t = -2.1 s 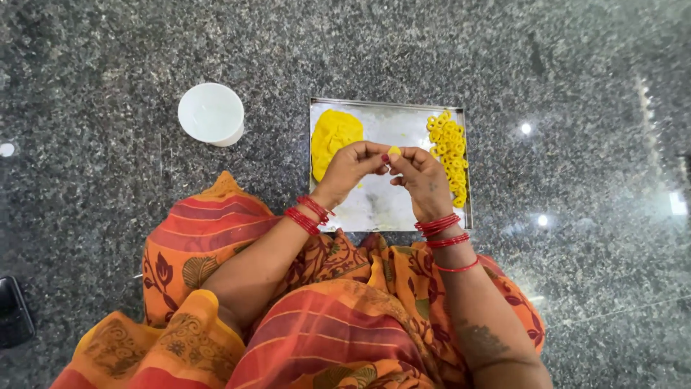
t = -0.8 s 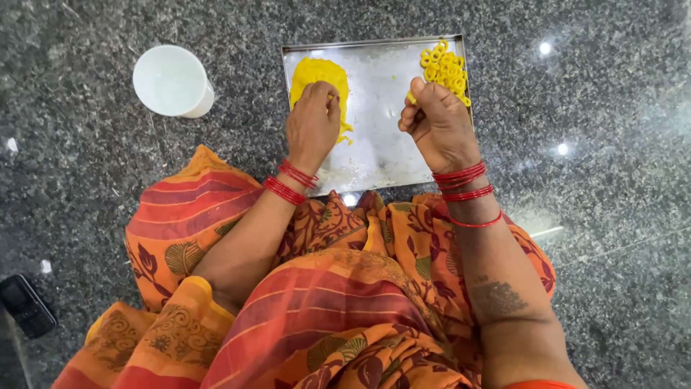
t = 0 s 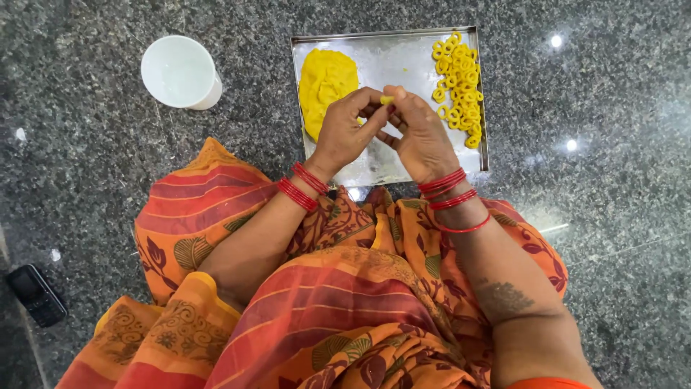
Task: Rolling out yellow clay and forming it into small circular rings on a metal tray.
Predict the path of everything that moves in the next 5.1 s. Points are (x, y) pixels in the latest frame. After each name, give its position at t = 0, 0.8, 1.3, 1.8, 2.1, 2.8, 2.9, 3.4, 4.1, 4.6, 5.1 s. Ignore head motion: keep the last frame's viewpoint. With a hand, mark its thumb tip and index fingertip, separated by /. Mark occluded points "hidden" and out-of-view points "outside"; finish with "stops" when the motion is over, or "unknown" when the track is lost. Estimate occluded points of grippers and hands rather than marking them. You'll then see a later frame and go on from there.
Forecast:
small yellow clay piece: (385, 100) (397, 92) (394, 99) (394, 94) (395, 97) (386, 102) (384, 100) (391, 97) (343, 119) (378, 155) hidden
left hand: (388, 110)/(386, 104) (382, 98)/(399, 112) (384, 103)/(386, 96) (376, 96)/(377, 88) (379, 101)/(378, 92) (369, 88)/(364, 107) (369, 87)/(363, 106) (371, 94)/(367, 92) (332, 77)/(373, 81) (354, 100)/(412, 92) (367, 132)/(385, 109)
right hand: (406, 95)/(391, 92) (407, 97)/(407, 84) (402, 104)/(401, 97) (411, 101)/(409, 92) (402, 108)/(400, 91) (407, 92)/(407, 121) (405, 94)/(400, 114) (404, 103)/(403, 96) (354, 143)/(346, 127) (425, 96)/(433, 71) (392, 129)/(411, 92)

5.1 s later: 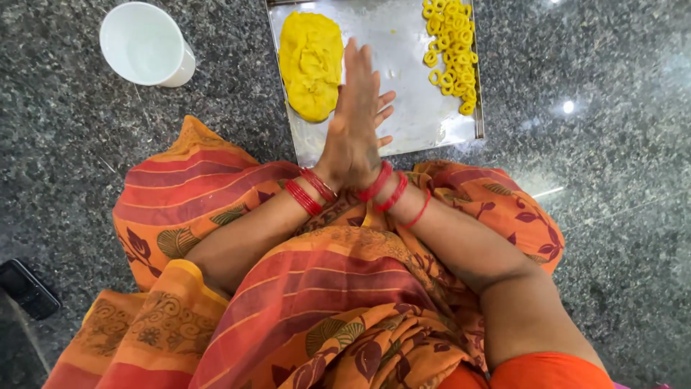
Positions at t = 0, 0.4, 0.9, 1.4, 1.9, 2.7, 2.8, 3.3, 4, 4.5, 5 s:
small yellow clay piece: hidden hidden hidden hidden hidden hidden hidden (343, 86) (337, 59) (339, 54) (354, 55)
left hand: (343, 96)/(363, 68) (341, 95)/(363, 90) (336, 93)/(376, 87) (335, 128)/(340, 60) (330, 84)/(371, 79) (328, 118)/(349, 74) (331, 84)/(371, 78) (308, 62)/(337, 51) (343, 64)/(345, 60) (323, 54)/(330, 37) (334, 68)/(335, 66)
right hand: (367, 90)/(387, 45) (358, 101)/(362, 54) (375, 76)/(383, 32) (366, 74)/(380, 30) (355, 74)/(367, 31) (335, 85)/(351, 39) (337, 77)/(351, 26) (379, 36)/(375, 33) (344, 73)/(352, 68) (366, 59)/(363, 50) (374, 49)/(373, 47)

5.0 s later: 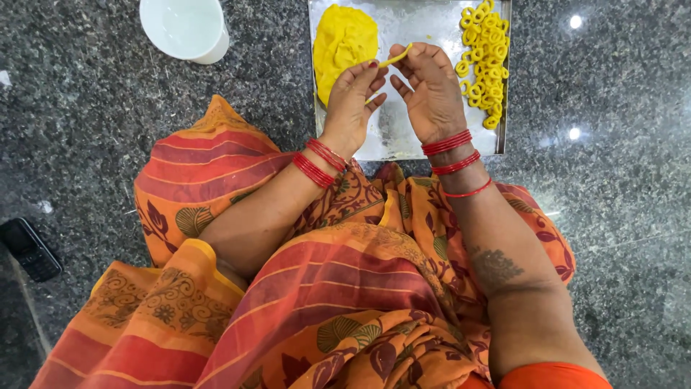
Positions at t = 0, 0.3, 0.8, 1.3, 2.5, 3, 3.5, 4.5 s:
small yellow clay piece: (395, 58) (397, 71) (393, 75) (396, 76) (392, 75) (389, 76) (394, 71) (388, 71)
left hand: (371, 69)/(372, 67) (367, 67)/(367, 67) (378, 61)/(383, 52) (385, 64)/(387, 66) (387, 73)/(384, 59) (386, 68)/(383, 65) (390, 72)/(384, 55) (381, 60)/(382, 58)
right hand: (418, 55)/(417, 52) (418, 57)/(415, 56) (412, 58)/(409, 56) (408, 68)/(408, 56) (396, 77)/(396, 60) (394, 80)/(396, 73) (394, 76)/(393, 68) (397, 77)/(394, 65)

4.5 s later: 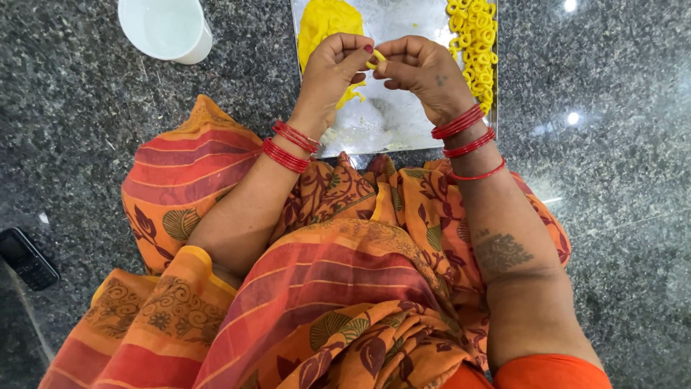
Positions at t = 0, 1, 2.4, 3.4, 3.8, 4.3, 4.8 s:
small yellow clay piece: (375, 59) (454, 55) hidden hidden hidden hidden hidden
small yellow clay piece: hidden hidden hidden (409, 105) (404, 127) (386, 115) (367, 104)
left hand: (367, 48)/(368, 46) (363, 67)/(365, 64) (349, 68)/(347, 60) (356, 76)/(356, 74) (368, 80)/(370, 79) (366, 78)/(368, 77) (344, 71)/(345, 67)
right hand: (384, 65)/(381, 53) (456, 54)/(464, 54) (367, 110)/(364, 93) (411, 106)/(417, 107) (406, 126)/(409, 127) (391, 133)/(394, 132) (370, 107)/(370, 99)

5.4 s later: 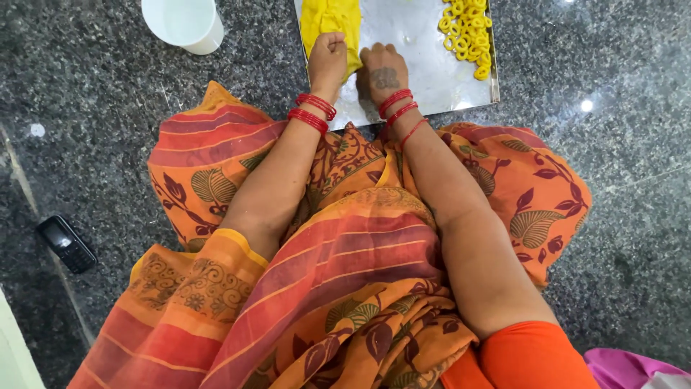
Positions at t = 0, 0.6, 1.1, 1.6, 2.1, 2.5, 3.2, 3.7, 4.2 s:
small yellow clay piece: (363, 34) outside outside outside outside outside outside outside outside
left hand: (343, 42)/(342, 36) (365, 3)/outside outside outside outside outside outside outside outside
right hand: (364, 68)/(366, 63) outside outside outside outside outside outside outside outside

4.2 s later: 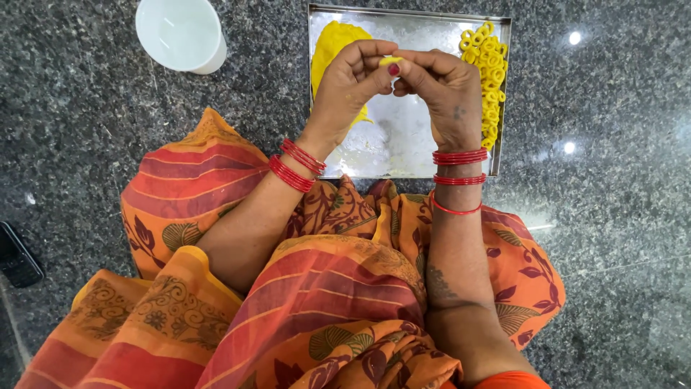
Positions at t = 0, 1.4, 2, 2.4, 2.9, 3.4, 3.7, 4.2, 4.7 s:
small yellow clay piece: (390, 62) (391, 61) (394, 72) (395, 66) (396, 61) (392, 54) (346, 71) (380, 122) hidden
left hand: (391, 69)/(391, 50) (375, 55)/(369, 44) (361, 47)/(377, 59) (387, 69)/(386, 55) (383, 63)/(388, 55) (358, 48)/(373, 40) (316, 36)/(370, 37) (370, 63)/(426, 60) (347, 88)/(377, 60)
right hand: (402, 68)/(399, 59) (405, 72)/(406, 57) (400, 76)/(397, 58) (400, 70)/(398, 57) (406, 66)/(393, 57) (407, 64)/(402, 48) (376, 85)/(360, 62) (462, 51)/(474, 21) (430, 71)/(455, 43)

